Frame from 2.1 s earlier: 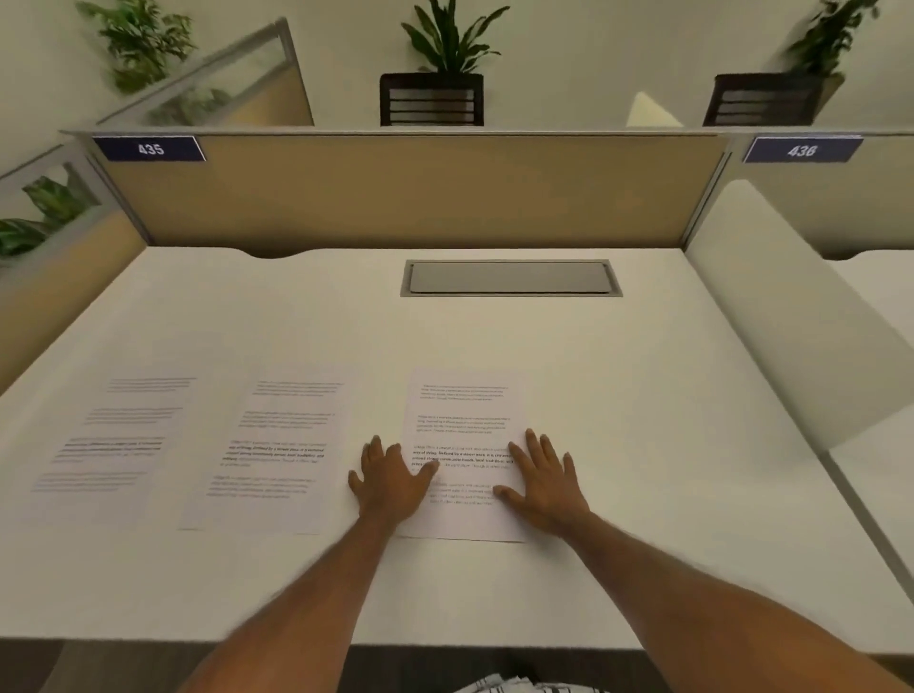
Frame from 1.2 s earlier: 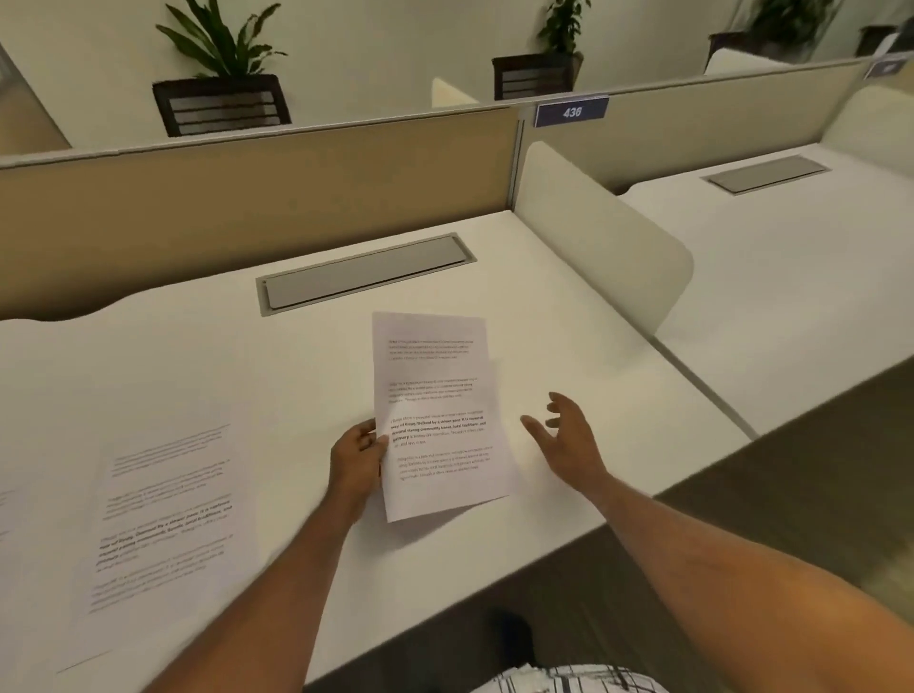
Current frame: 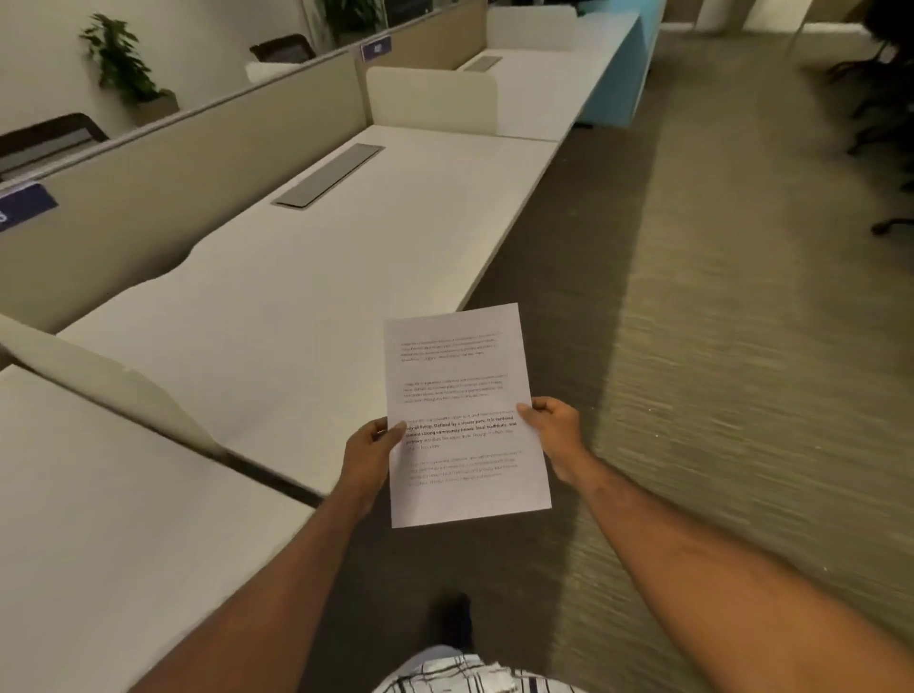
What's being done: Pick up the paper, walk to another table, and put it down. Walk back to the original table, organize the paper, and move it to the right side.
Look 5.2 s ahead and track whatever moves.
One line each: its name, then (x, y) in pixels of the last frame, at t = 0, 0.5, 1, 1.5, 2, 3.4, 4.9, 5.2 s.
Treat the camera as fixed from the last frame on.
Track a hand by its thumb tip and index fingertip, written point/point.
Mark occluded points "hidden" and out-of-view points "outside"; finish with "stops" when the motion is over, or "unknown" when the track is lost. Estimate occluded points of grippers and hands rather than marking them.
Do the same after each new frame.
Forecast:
printed white paper sheet: (463, 414) (568, 277) (617, 195) (627, 138) (616, 102) (554, 75) (534, 78) (534, 78)
left hand: (404, 425)/(406, 423) (527, 275)/(529, 281) (586, 195)/(586, 199) (601, 140)/(601, 144) (594, 103)/(595, 105) (549, 73)/(547, 76) (553, 81)/(537, 82) (562, 88)/(543, 93)
right hand: (519, 410)/(519, 412) (615, 282)/(614, 287) (653, 202)/(653, 204) (659, 136)/(656, 147) (637, 111)/(638, 111) (577, 62)/(574, 59) (551, 77)/(536, 71) (555, 80)/(535, 76)

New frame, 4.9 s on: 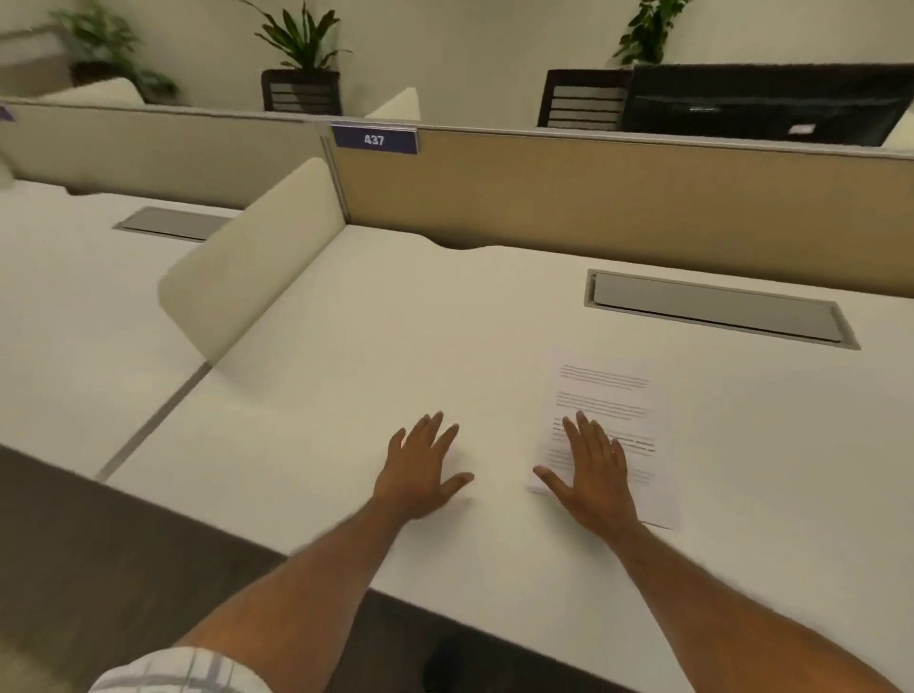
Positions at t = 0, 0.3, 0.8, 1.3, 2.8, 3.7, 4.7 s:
left hand: (468, 470)/(451, 422) (311, 476)/(280, 426) (34, 504)/(3, 461) outside outside outside outside
right hand: (538, 468)/(568, 420) (391, 459)/(411, 401) (113, 476)/(141, 417) outside outside outside outside

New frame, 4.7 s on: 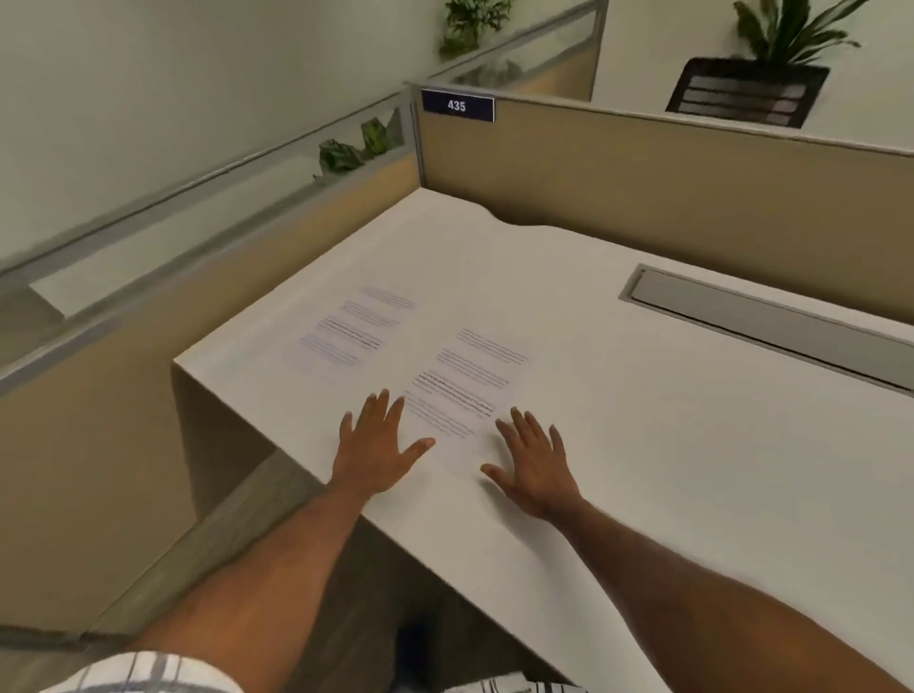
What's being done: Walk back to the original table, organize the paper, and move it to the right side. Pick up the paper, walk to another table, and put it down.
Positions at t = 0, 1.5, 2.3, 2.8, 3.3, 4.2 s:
printed white paper sheet: (460, 389) (461, 391) (459, 388) (550, 433) (785, 673) hidden
left hand: (429, 435)/(396, 393) (431, 370)/(410, 359) (425, 362)/(429, 360) (506, 401)/(514, 398) (710, 581)/(719, 577) outside
right hand: (486, 460)/(502, 417) (467, 432)/(500, 403) (473, 421)/(517, 391) (608, 471)/(622, 480) outside unknown

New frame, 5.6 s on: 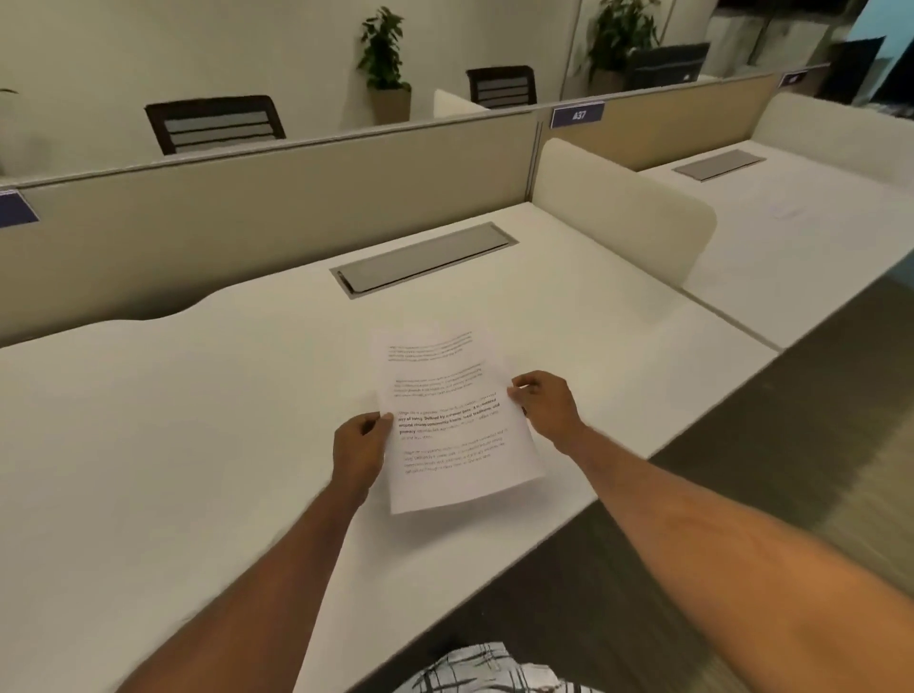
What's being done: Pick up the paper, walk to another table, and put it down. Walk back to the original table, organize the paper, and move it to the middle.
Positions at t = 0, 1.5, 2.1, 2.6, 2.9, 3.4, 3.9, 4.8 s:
printed white paper sheet: (450, 414) (438, 371) (438, 371) (438, 371) hidden hidden hidden hidden
left hand: (388, 417)/(399, 426) (426, 415)/(394, 392) (365, 484)/(307, 463) outside outside unknown
right hand: (512, 392)/(513, 389) (484, 369)/(479, 346) (410, 418)/(388, 381) (81, 678)/(48, 614) outside outside unknown

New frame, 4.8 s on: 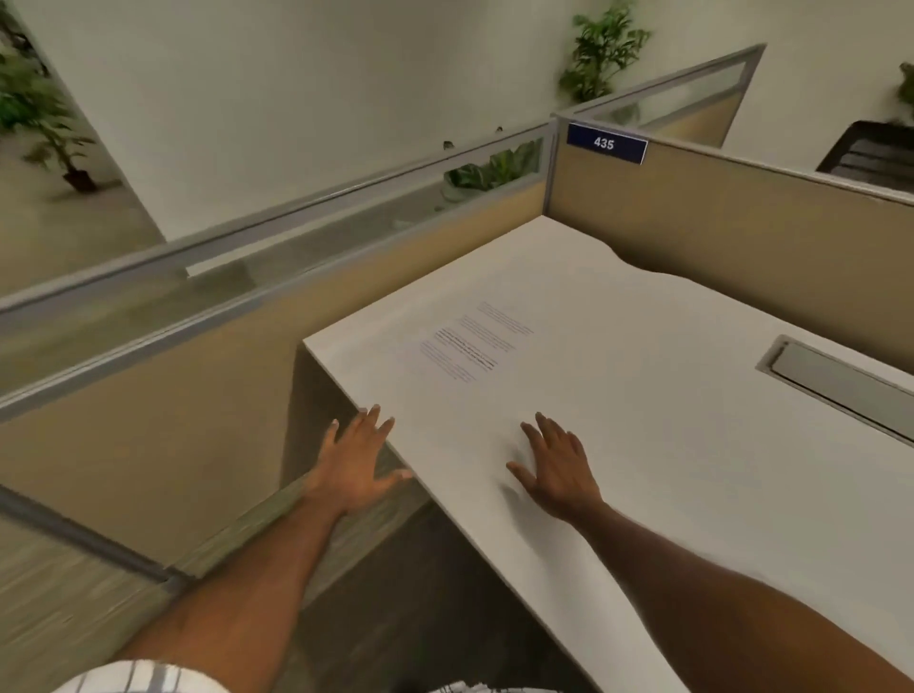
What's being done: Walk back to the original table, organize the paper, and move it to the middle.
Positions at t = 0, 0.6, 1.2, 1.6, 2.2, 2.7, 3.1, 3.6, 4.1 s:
printed white paper sheet: (473, 343) (473, 343) (473, 343) (468, 344) (469, 335) (531, 338) (611, 389) (650, 467) (651, 469)
left hand: (410, 466)/(388, 413) (411, 355)/(412, 323) (429, 335)/(419, 323) (428, 329)/(420, 334) (423, 333)/(430, 330) (473, 342)/(479, 337) (538, 379)/(544, 377) (585, 447)/(593, 429) (589, 450)/(596, 430)
right hand: (511, 459)/(526, 422) (469, 386)/(501, 362) (455, 392)/(487, 373) (455, 392)/(487, 374) (464, 373)/(505, 366) (539, 373)/(544, 378) (623, 446)/(626, 443) (691, 528)/(693, 532) (671, 535)/(709, 521)

